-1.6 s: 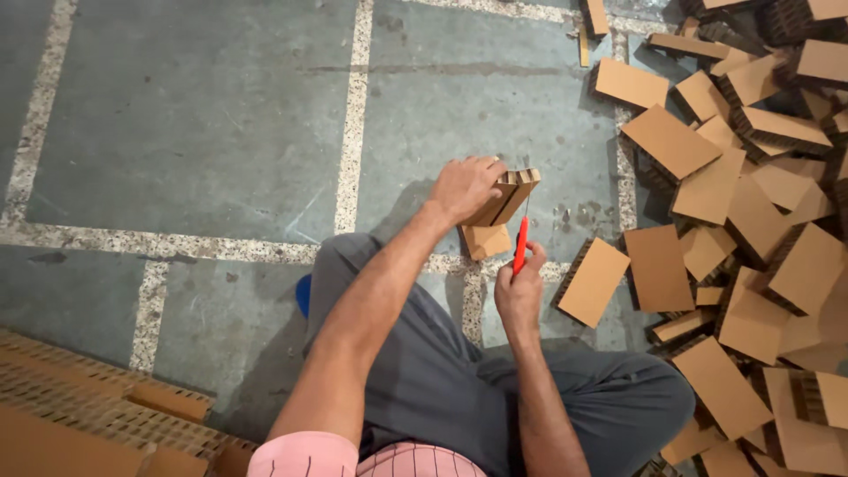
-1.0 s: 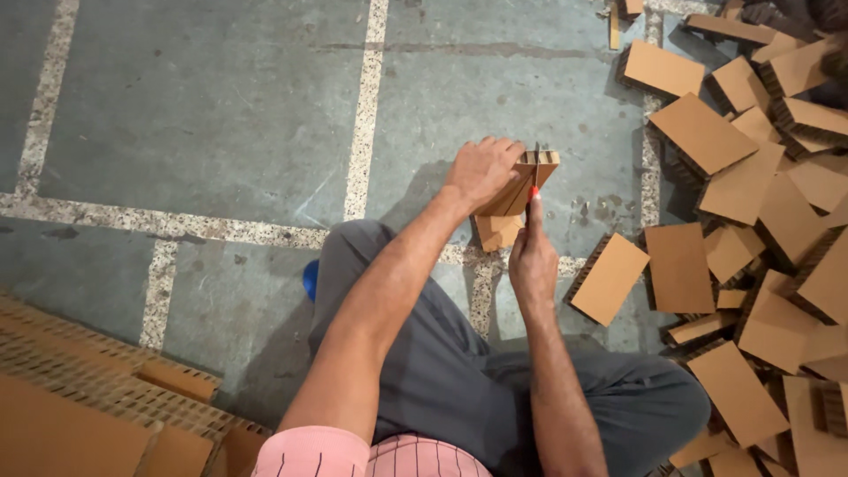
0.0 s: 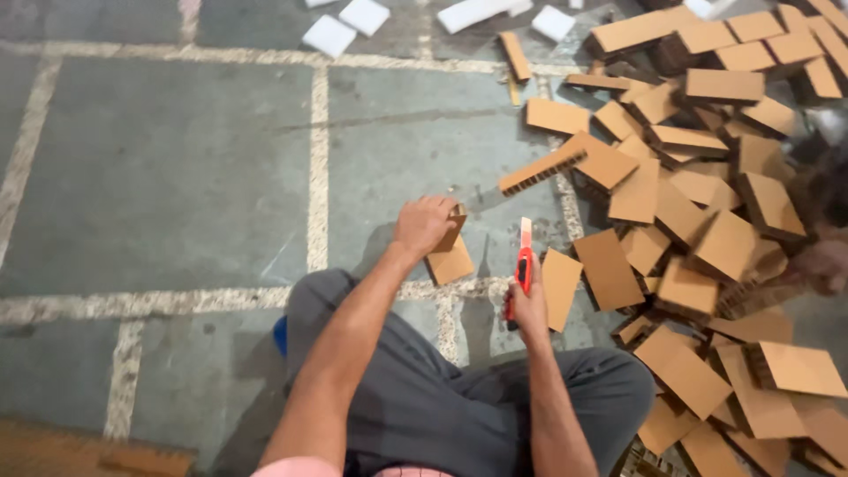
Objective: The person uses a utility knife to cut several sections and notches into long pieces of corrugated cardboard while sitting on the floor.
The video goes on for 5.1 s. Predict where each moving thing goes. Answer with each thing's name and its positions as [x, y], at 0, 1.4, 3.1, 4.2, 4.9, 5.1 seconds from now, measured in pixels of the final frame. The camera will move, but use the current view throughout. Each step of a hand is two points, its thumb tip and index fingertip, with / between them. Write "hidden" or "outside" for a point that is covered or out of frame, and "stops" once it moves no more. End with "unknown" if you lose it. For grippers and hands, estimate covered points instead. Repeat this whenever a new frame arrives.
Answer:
red utility knife: [523, 269] [623, 248] [503, 241] [503, 241] [541, 260] [494, 269]
long honeycomb cardboard strip: hidden hidden outside [72, 357] [266, 225] [277, 220]
small cardboard block: [543, 166] [566, 159] stops
left hand: [454, 228]/[453, 208] [554, 283]/[548, 275] [168, 437]/[148, 448] [259, 379]/[266, 353] [429, 200]/[425, 183] [428, 198]/[423, 179]
right hand: [513, 284]/[533, 254] [603, 255]/[645, 242] unknown

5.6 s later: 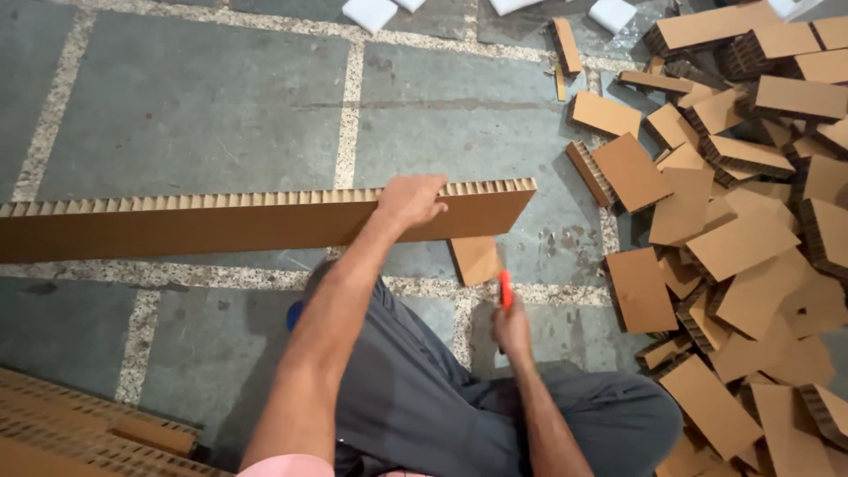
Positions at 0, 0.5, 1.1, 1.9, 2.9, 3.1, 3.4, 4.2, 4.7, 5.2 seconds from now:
red utility knife: [505, 289] [496, 301] [504, 287] [496, 231] [603, 286] [579, 282] [527, 251] [613, 267] [554, 262] [500, 238]
long honeycomb cardboard strip: [269, 221] [299, 221] [279, 215] [275, 211] [244, 217] [253, 226] [251, 220] [283, 218] [288, 216] [273, 214]
small cardboard block: hidden hidden hidden hidden [575, 205] [627, 230] stops
left hand: [445, 209]/[437, 190] [463, 215]/[460, 194] [454, 217]/[447, 195] [458, 219]/[450, 195] [451, 224]/[448, 203] [450, 227]/[445, 208] [451, 228]/[444, 205] [424, 219]/[414, 199] [464, 221]/[457, 202] [466, 220]/[456, 197]
right hand: [502, 311]/[509, 297] [490, 318]/[499, 309] [495, 313]/[515, 282] [491, 263]/[505, 227] [575, 277]/[610, 265] [568, 292]/[597, 268] [524, 267]/[531, 237] [594, 275]/[632, 258] [536, 279]/[565, 252] [495, 273]/[509, 240]

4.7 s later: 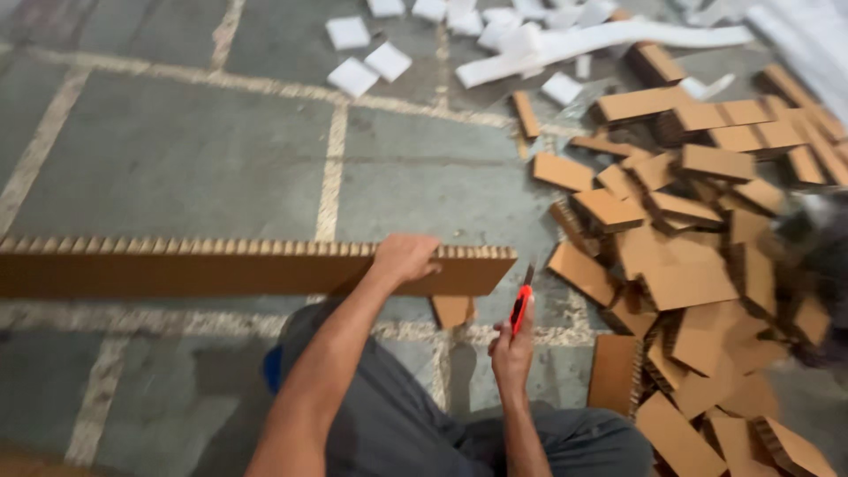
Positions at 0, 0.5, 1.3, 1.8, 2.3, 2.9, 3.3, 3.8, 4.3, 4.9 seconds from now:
red utility knife: [522, 306] [473, 285] [467, 287] [456, 324] [531, 324] [474, 285] [473, 274] [446, 317] [532, 315] [475, 279]
long honeycomb cardboard strip: [258, 269] [242, 267] [248, 267] [196, 272] [207, 268] [235, 263] [240, 266] [204, 266] [227, 263] [244, 257]
small cardboard block: hidden hidden hidden [488, 283] [584, 236] stops
small cardboard block: hidden hidden hidden hidden hidden hidden hidden [480, 266] [727, 248] [727, 248]
left hand: [436, 269]/[428, 251] [437, 268]/[427, 246] [438, 266]/[429, 244] [439, 267]/[433, 246] [413, 272]/[408, 252] [447, 269]/[442, 246] [447, 269]/[441, 245] [438, 265]/[432, 247] [429, 273]/[426, 253] [449, 268]/[447, 241]
right hand: [506, 323]/[531, 296] [467, 319]/[479, 286] [461, 321]/[471, 288] [459, 348]/[458, 312] [514, 338]/[544, 313] [467, 316]/[481, 283] [466, 309]/[479, 275] [449, 344]/[449, 311] [516, 335]/[546, 305] [467, 317]/[480, 281]

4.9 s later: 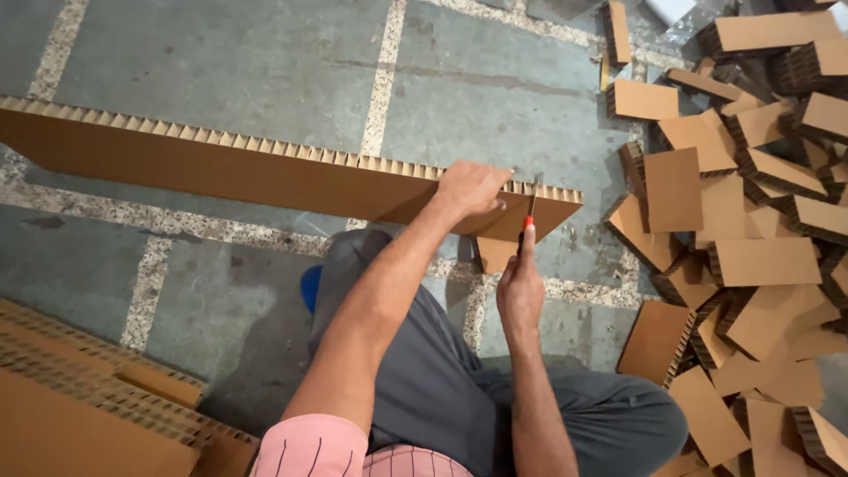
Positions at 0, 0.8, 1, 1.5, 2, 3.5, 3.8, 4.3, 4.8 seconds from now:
red utility knife: [529, 224] [488, 264] [625, 313] [532, 238] [532, 226] [493, 264] [517, 280] [514, 264] [628, 294]
long honeycomb cardboard strip: [292, 168] [245, 166] [245, 166] [303, 182] [303, 179] [281, 181] [281, 179] [312, 173] [306, 178]
small cardboard block: hidden [552, 230] [682, 274] [661, 293] stops
small cardboard block: hidden hidden hidden hidden hidden [542, 221] [548, 207] [553, 221] [596, 211]
left hand: [502, 208]/[504, 179] [490, 210]/[493, 186] [446, 209]/[444, 192] [494, 212]/[488, 188] [496, 209]/[488, 184] [491, 208]/[486, 184] [474, 210]/[476, 186] [456, 199]/[452, 180] [456, 206]/[454, 181]
right hand: [513, 262]/[535, 227] [488, 287]/[496, 257] [597, 302]/[639, 296] [518, 271]/[542, 240] [517, 262]/[539, 229] [489, 292]/[500, 257] [511, 294]/[522, 264] [514, 289]/[520, 259] [609, 293]/[648, 291]

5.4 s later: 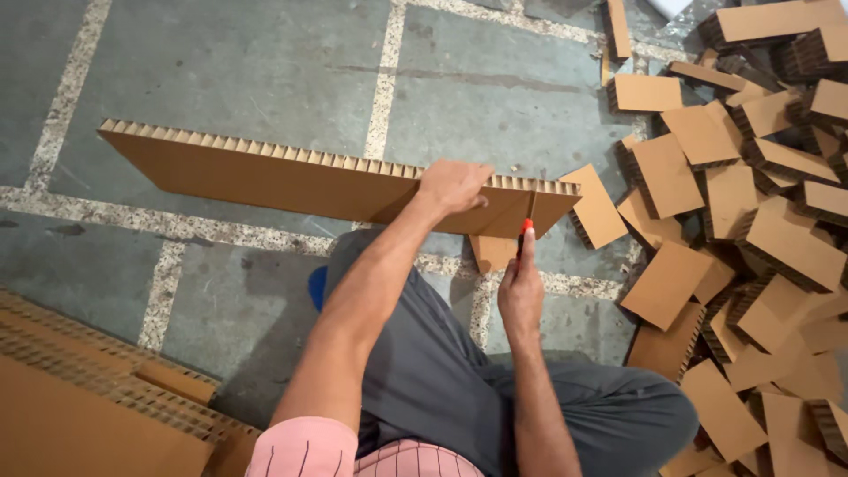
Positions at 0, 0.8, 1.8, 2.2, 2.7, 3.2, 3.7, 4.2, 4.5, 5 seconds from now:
red utility knife: [527, 229] [527, 212] [549, 241] [527, 221] [510, 231] [633, 293] [533, 223] [529, 216] [513, 230] [675, 316]
long honeycomb cardboard strip: [339, 182] [342, 176] [368, 180] [370, 178] [368, 177] [348, 179] [398, 189] [400, 186] [397, 184] [373, 186]
small cardboard block: hidden [545, 199] [656, 170] stops
small cardboard block: hidden hidden hidden hidden hidden [678, 240] [679, 267] stops
left hand: [486, 204]/[480, 179] [488, 199]/[482, 173] [492, 206]/[489, 183] [494, 203]/[494, 177] [494, 200]/[493, 176] [458, 202]/[465, 174] [499, 203]/[495, 180] [498, 199]/[495, 176] [496, 199]/[492, 177] [446, 196]/[449, 178]
right hand: [514, 261]/[535, 229] [513, 247]/[533, 214] [535, 271]/[565, 239] [515, 256]/[534, 222] [501, 265]/[515, 231] [605, 286]/[638, 275] [521, 261]/[542, 227] [517, 249]/[535, 214] [505, 267]/[519, 235] [626, 287]/[649, 279]

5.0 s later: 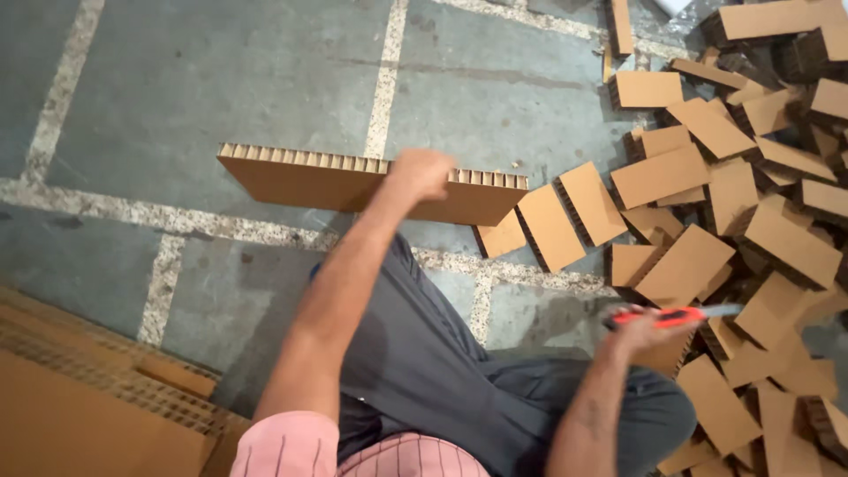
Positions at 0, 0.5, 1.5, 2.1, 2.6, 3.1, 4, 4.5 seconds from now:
red utility knife: [673, 318] [607, 272] [525, 215] [527, 199] [498, 262] [589, 271] [513, 218] [502, 206]
long honeycomb cardboard strip: [371, 186] [380, 186] [424, 193] [422, 188] [402, 189] [386, 190] [431, 195] [432, 198]
small cardboard block: [551, 227] [610, 219] [629, 211] stops
small cardboard block: hidden hidden hidden hidden [542, 196] [574, 158] stops
left hand: [445, 195]/[447, 177] [447, 195]/[444, 174] [488, 200]/[489, 174] [486, 200]/[489, 177] [487, 189]/[488, 171] [444, 194]/[441, 169] [470, 198]/[471, 171] [468, 198]/[470, 174]
right hand: [625, 289]/[648, 280] [588, 285]/[611, 261] [515, 250]/[534, 216] [516, 239]/[533, 202] [497, 289]/[499, 255] [575, 280]/[581, 265] [503, 256]/[521, 221] [494, 242]/[510, 206]

